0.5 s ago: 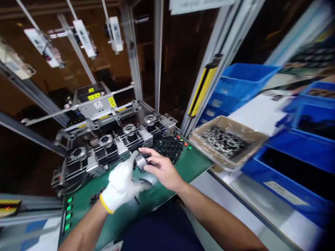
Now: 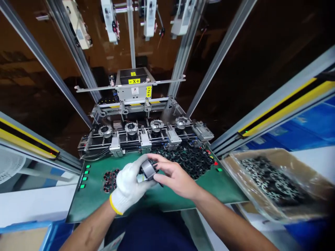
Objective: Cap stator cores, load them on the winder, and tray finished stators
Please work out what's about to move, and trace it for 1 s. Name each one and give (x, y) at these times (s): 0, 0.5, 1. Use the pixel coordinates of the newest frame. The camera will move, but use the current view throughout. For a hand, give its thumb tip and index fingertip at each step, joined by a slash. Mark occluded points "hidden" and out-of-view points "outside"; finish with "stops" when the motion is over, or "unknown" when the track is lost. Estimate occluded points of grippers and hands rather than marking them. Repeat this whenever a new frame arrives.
silver stator core with black caps: (149, 169) (157, 132) (160, 121)
left hand: (152, 178)/(144, 156) (107, 188)/(94, 184) (109, 197)/(97, 192)
right hand: (152, 176)/(151, 178) (157, 130)/(157, 136) (161, 124)/(158, 124)

